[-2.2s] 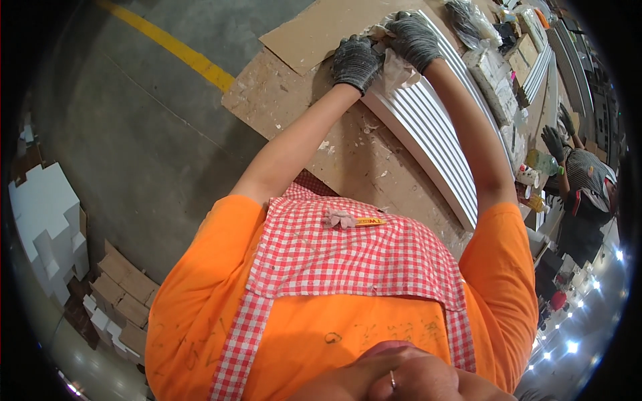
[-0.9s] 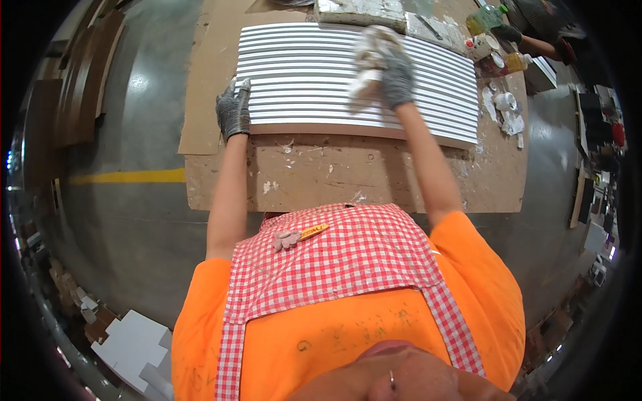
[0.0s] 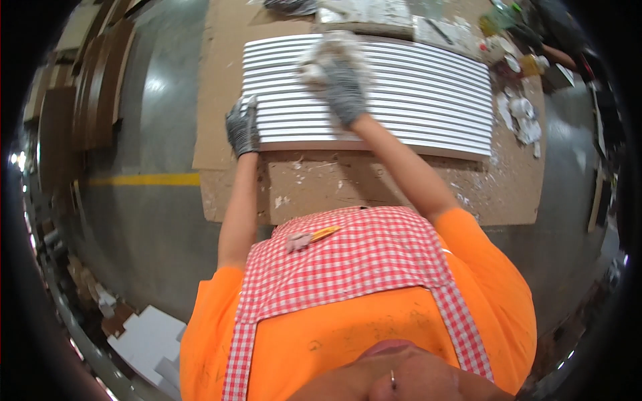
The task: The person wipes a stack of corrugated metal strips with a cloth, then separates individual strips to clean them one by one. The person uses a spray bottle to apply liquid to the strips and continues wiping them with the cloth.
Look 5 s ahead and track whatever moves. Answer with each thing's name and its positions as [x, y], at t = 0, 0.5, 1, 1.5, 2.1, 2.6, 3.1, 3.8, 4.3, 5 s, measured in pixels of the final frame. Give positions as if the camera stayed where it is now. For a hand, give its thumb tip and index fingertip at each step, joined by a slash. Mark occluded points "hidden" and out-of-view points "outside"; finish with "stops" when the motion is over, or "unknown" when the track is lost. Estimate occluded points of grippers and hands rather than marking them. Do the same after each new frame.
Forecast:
stained white cloth: [329, 58] [319, 66] [509, 146] [468, 172] [493, 196] [334, 115] [538, 183] [521, 200] stops
long white strip: [371, 146] [371, 146] [371, 146] [369, 140] [385, 170] [383, 171] [390, 172] [379, 171] [379, 172] [386, 178]
thin metal blade: [438, 31] [438, 31] [438, 31] [438, 31] [438, 31] [438, 31] [438, 31] [438, 31] [392, 72] [312, 153]
left hand: [256, 100]/[243, 100] [255, 98]/[243, 99] [222, 107]/[233, 110] [245, 143]/[244, 132] [264, 155]/[265, 152] [257, 165]/[262, 161] [255, 168]/[261, 165] [258, 167]/[260, 162] [270, 158]/[275, 152] [270, 161]/[275, 149]
right hand: [316, 83]/[319, 61] [329, 73]/[326, 54] [520, 134]/[523, 124] [477, 156]/[481, 147] [505, 174]/[505, 165] [346, 118]/[339, 108] [531, 183]/[537, 179] [476, 62]/[477, 54] [460, 36]/[463, 37] [313, 155]/[313, 149]

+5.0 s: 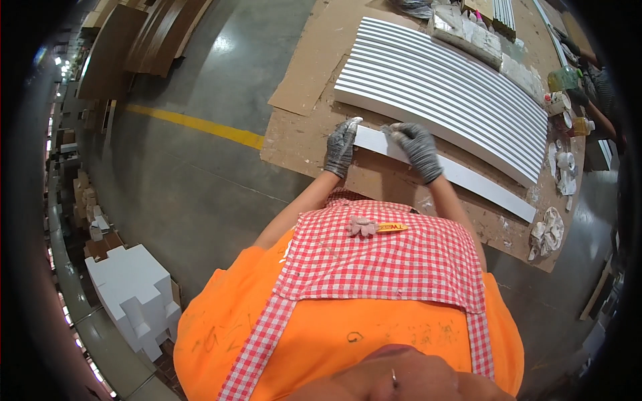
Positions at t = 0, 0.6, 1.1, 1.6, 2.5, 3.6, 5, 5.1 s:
stained white cloth: [547, 234] [547, 234] [547, 234] [547, 234] [547, 234] [550, 222] [575, 198] [597, 178]
thin metal blade: [389, 131] [464, 175] [459, 173] [500, 193] [528, 210] [512, 139] stops
left hand: [349, 125]/[354, 118] [349, 129]/[353, 128] [347, 128]/[351, 127] [343, 127]/[346, 125] [340, 125]/[343, 124] [334, 120]/[344, 118] [340, 126]/[345, 127] [343, 126]/[347, 127]
right hand: [393, 131]/[392, 127] [462, 182]/[464, 174] [459, 178]/[460, 178] [498, 196]/[496, 196] [524, 213]/[523, 211] [551, 210]/[563, 222] [581, 198]/[588, 204] [601, 179]/[608, 182]

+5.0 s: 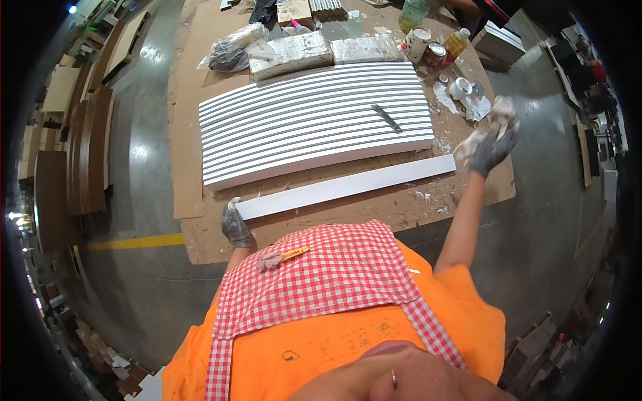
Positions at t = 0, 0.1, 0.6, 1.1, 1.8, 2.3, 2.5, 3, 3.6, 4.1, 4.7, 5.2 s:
stained white cloth: [492, 125] [506, 88] [454, 39] [451, 45] [518, 81] [508, 160] [522, 155] [538, 199] [513, 152] [509, 133] [315, 187] [310, 186]
long white strip: [349, 184] [349, 184] [351, 190] [351, 191] [343, 186] [346, 178] [345, 180] [341, 176] [346, 170] [344, 173] [338, 179] [323, 190]
red-labelled bottle of yellow liquid: [454, 45] [454, 45] [452, 44] [469, 45] [495, 47] [514, 116] [498, 128] [543, 161] [491, 149] [486, 150] [494, 152] [494, 152]
left hand: [230, 205]/[238, 201] [231, 204]/[237, 201] [231, 207]/[238, 203] [230, 205]/[237, 203] [231, 203]/[237, 198] [229, 205]/[232, 196] [227, 205]/[233, 197] [218, 191]/[234, 194] [218, 187]/[233, 186] [228, 189]/[238, 186] [224, 191]/[246, 185] [226, 192]/[250, 190]
right hand: [498, 120]/[512, 119] [511, 85]/[522, 81] [456, 31]/[457, 23] [456, 30]/[464, 23] [509, 72]/[513, 66] [528, 140]/[533, 132] [535, 153]/[543, 149] [543, 183]/[543, 175] [520, 150]/[527, 149] [521, 129]/[521, 119] [331, 187]/[325, 166] [314, 195]/[314, 174]

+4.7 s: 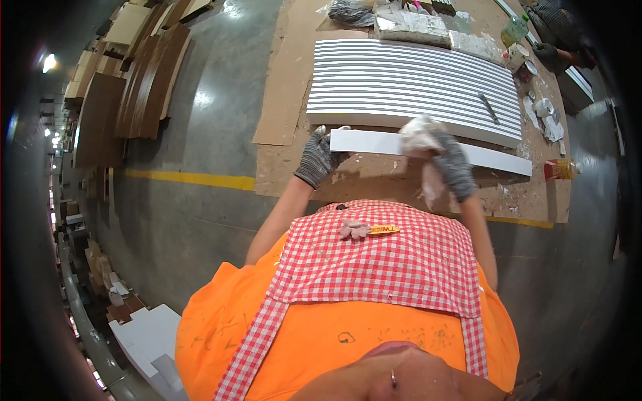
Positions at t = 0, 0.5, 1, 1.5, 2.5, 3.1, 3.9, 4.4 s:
stained white cloth: [422, 145] [415, 144] [467, 157] [500, 167] [525, 171] [505, 175] [357, 143] [509, 161]
long white strip: [436, 148] [428, 151] [441, 158] [441, 159] [437, 162] [420, 157] [435, 157] [422, 157]
left hand: [321, 128]/[345, 128] [330, 125]/[352, 133] [337, 141]/[347, 135] [335, 149]/[336, 146] [332, 151]/[332, 146] [334, 149]/[335, 146] [325, 142]/[337, 138] [329, 150]/[330, 139]
right hand: [432, 152]/[432, 131] [412, 156]/[417, 136] [464, 158]/[475, 146] [497, 162]/[510, 154] [526, 161]/[531, 157] [506, 158]/[512, 162] [365, 162]/[356, 153] [518, 162]/[518, 155]

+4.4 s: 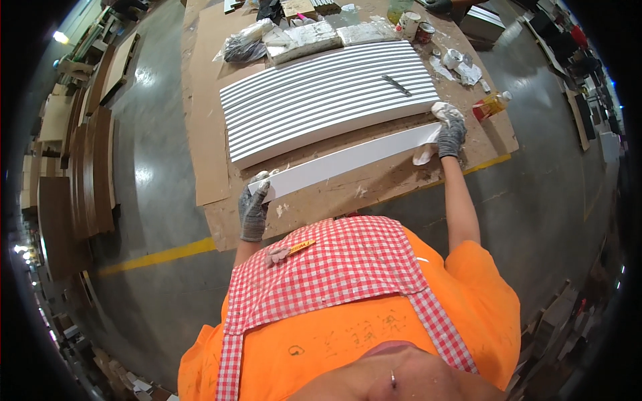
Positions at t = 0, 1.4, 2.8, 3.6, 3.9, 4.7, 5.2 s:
stained white cloth: [439, 122] [286, 158] [454, 149] [414, 181] [409, 158] [318, 177] [452, 155]
left hand: [264, 185]/[263, 175] [268, 186]/[246, 163] [265, 201]/[252, 181] [266, 200]/[252, 177] [263, 201]/[253, 177] [261, 199]/[252, 177] [253, 187]/[253, 173]
right hand: [448, 119]/[445, 114] [303, 179]/[290, 174] [464, 132]/[463, 129] [411, 154]/[415, 144] [420, 136]/[418, 132] [329, 192]/[316, 187] [463, 139]/[460, 134]

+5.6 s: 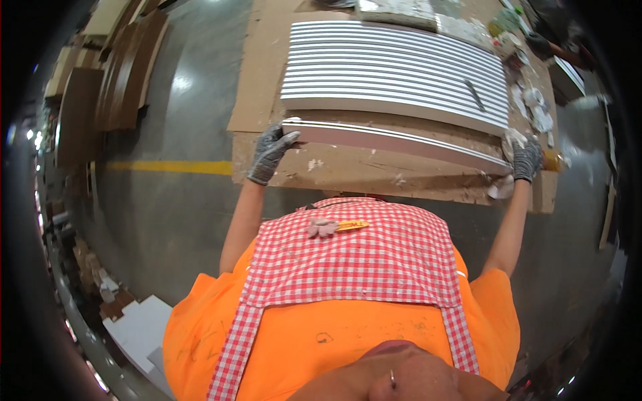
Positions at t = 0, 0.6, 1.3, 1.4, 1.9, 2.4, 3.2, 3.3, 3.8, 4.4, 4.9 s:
stained white cloth: [510, 155] [515, 157] [515, 157] [515, 157] [515, 157] [515, 157] [515, 157] [515, 157] [521, 155] [525, 146] [515, 152]
long white strip: [399, 141] [385, 140] [375, 132] [365, 128] [325, 137] [295, 117] [251, 92] stops
left hand: [295, 133]/[297, 125] [288, 128]/[296, 126] [260, 121]/[277, 122] [245, 124]/[262, 130] [263, 164]/[247, 138] [285, 164]/[265, 142] [263, 106]/[242, 102] [260, 107]/[240, 103] [271, 101]/[250, 89] [287, 112]/[273, 99] [290, 106]/[279, 97]
right hand: [515, 140]/[526, 132] [461, 132]/[466, 119] [428, 152]/[426, 126] [419, 145]/[416, 117] [360, 132]/[341, 113] [358, 132]/[342, 99] [463, 152]/[480, 138] [496, 155]/[515, 150] [516, 156]/[536, 159] [527, 156]/[534, 154] [507, 155]/[526, 156]

